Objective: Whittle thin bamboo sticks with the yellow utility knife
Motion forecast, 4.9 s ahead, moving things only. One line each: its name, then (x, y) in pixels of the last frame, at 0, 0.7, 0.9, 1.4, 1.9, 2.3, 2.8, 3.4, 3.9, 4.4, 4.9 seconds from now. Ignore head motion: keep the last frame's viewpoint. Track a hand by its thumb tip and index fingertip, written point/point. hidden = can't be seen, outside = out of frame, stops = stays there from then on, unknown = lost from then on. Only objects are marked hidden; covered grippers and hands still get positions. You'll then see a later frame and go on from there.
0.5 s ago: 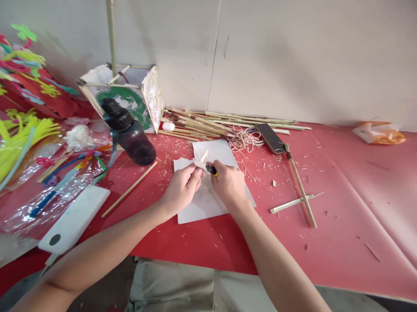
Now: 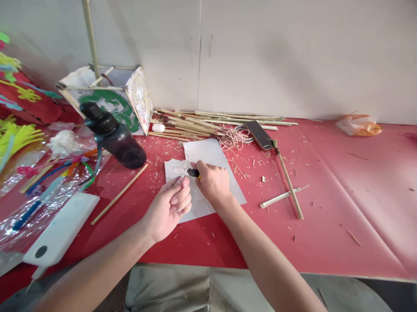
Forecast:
yellow utility knife: (195, 173) (208, 164) (210, 164) (209, 166) (201, 172) stops
short whittled bamboo stick: (184, 176) (189, 169) (182, 155) (181, 160) (187, 161) (188, 166) stops
left hand: (187, 179)/(185, 188) (190, 174)/(192, 184) (186, 158)/(188, 167) (179, 159)/(186, 167) (188, 166)/(187, 174) (191, 171)/(192, 177) (189, 168)/(192, 174) (189, 169)/(190, 177) (189, 169)/(190, 177) (189, 168)/(188, 177) (187, 168)/(185, 176)
right hand: (193, 166)/(198, 171) (205, 161)/(208, 166) (208, 162)/(210, 166) (205, 166)/(208, 169) (200, 172)/(200, 175) (199, 173)/(200, 177) (200, 172)/(200, 177) (198, 174)/(201, 177) (196, 173)/(200, 177) (198, 174)/(200, 178) (188, 175)/(199, 177)

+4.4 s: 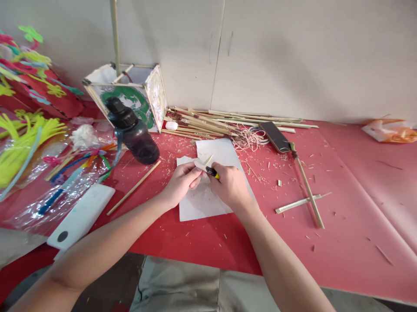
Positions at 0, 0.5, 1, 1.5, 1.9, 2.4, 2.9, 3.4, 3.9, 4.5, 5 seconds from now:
yellow utility knife: (214, 173) (214, 173) (213, 171) (213, 168) (206, 162) (205, 163) (242, 148) (212, 179) (218, 172) (210, 189) (231, 158)
short whittled bamboo stick: (205, 165) (204, 164) (205, 164) (204, 161) (195, 163) (195, 166) (201, 185) (201, 165) (201, 178) (198, 175) (215, 208)
left hand: (204, 166)/(203, 175) (202, 166)/(200, 175) (203, 168)/(200, 175) (204, 166)/(200, 175) (196, 161)/(194, 165) (194, 161)/(194, 169) (198, 175)/(198, 188) (198, 169)/(198, 184) (207, 191)/(203, 210) (196, 180)/(196, 194) (202, 200)/(203, 218)
right hand: (211, 174)/(213, 177) (203, 174)/(212, 176) (204, 172)/(214, 178) (205, 169)/(214, 173) (201, 159)/(208, 168) (198, 161)/(209, 171) (222, 130)/(232, 143) (200, 173)/(219, 187) (218, 148)/(232, 168) (200, 180)/(214, 195) (218, 144)/(228, 162)

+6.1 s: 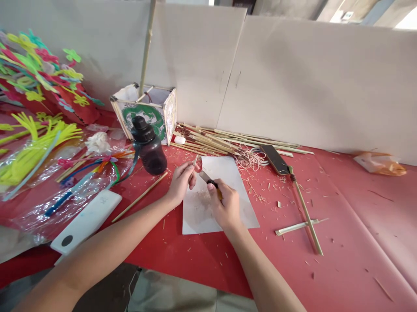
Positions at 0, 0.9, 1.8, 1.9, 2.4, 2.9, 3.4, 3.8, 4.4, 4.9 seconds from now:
yellow utility knife: (213, 185) (199, 169) (204, 164) (204, 164) (198, 168) (211, 183) (195, 167) (203, 176) (198, 178) (195, 179)
short whittled bamboo stick: (195, 163) (194, 166) (194, 164) (192, 162) (208, 166) (220, 183) (219, 185) (219, 178) stops
left hand: (194, 164)/(197, 171) (194, 169)/(195, 176) (195, 165)/(193, 173) (195, 163)/(193, 168) (205, 171)/(207, 173) (217, 191)/(215, 193) (200, 172)/(195, 167) (205, 181)/(200, 175) (202, 184)/(196, 177) (198, 184)/(199, 176)
right hand: (210, 185)/(209, 191) (198, 167)/(202, 177) (205, 167)/(205, 175) (202, 163)/(204, 171) (203, 162)/(204, 162) (216, 177)/(211, 184) (222, 175)/(218, 188) (219, 178)/(217, 184) (216, 180)/(214, 187) (213, 184)/(216, 191)

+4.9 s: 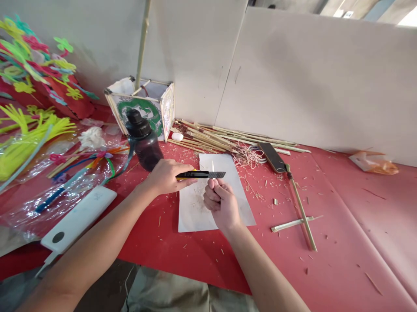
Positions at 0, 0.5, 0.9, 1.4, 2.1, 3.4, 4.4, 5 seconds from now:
yellow utility knife: (192, 175) (170, 150) (194, 178) (196, 177) (191, 162) (197, 177) (201, 174) (201, 176)
short whittled bamboo stick: (213, 173) (208, 178) (215, 174) (217, 174) (217, 174) (218, 173) (287, 150) (286, 144)
left hand: (195, 180)/(196, 172) (177, 157)/(173, 155) (197, 183)/(195, 177) (198, 183)/(195, 176) (194, 167)/(186, 163) (201, 183)/(197, 174) (202, 179)/(197, 175) (204, 181)/(200, 175)
right hand: (210, 181)/(213, 188) (207, 182)/(207, 192) (213, 182)/(215, 189) (214, 180)/(216, 189) (216, 178)/(215, 190) (215, 177)/(215, 187) (267, 156)/(279, 152) (270, 151)/(273, 152)

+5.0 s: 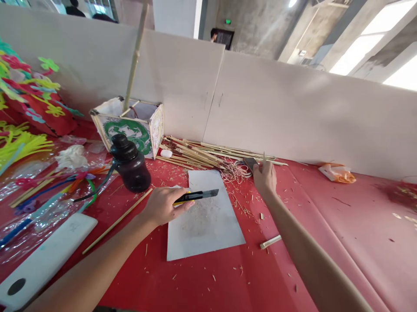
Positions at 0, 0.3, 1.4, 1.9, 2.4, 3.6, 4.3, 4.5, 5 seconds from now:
yellow utility knife: (189, 197) (188, 197) (178, 182) (183, 188) (187, 200) (170, 203) stops
short whittled bamboo stick: (265, 161) (208, 191) (206, 199) (207, 206) stops
smartphone: (252, 166) (252, 166) (252, 166) (250, 165) hidden (194, 217) (194, 216) (194, 215) (204, 207)
long bamboo stick with a dark tip: (284, 224) (284, 224) (284, 224) hidden hidden (295, 215) stops
left hand: (191, 201)/(187, 195) (189, 201)/(186, 193) (188, 190)/(180, 185) (187, 193)/(179, 192) (191, 203)/(185, 200) unknown
right hand: (252, 167)/(254, 168) (207, 196)/(207, 206) (208, 200)/(210, 213) (236, 176)/(243, 167) unknown

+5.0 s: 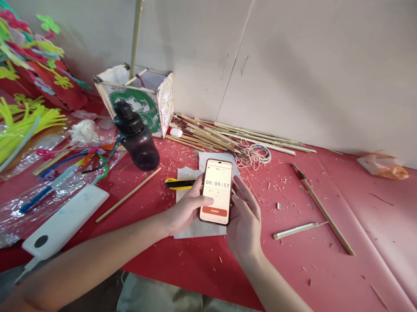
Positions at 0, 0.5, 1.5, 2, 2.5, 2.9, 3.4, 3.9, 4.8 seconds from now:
yellow utility knife: (182, 184) (182, 184) (182, 184) (201, 181) (198, 183) (196, 177) (199, 170) (206, 181) (204, 179)
short whittled bamboo stick: (220, 190) (220, 190) (220, 190) (220, 190) (220, 190) (216, 191) (225, 183) (227, 181) (223, 184)
smartphone: (216, 192) (215, 191) (255, 155) (271, 145) (274, 149) stops
left hand: (214, 200)/(212, 170) (210, 199)/(211, 169) (208, 188)/(212, 167) (199, 186)/(200, 179) (195, 187)/(196, 181) (193, 181)/(192, 179) (197, 174)/(194, 171) (206, 185)/(204, 179) (203, 182)/(199, 178)
right hand: (234, 193)/(235, 177) (228, 193)/(231, 174) (242, 173)/(276, 137) (262, 153)/(287, 127) (237, 170)/(235, 161) (214, 189)/(213, 180) (226, 181)/(221, 184) (223, 182)/(222, 187) (223, 183)/(218, 189)

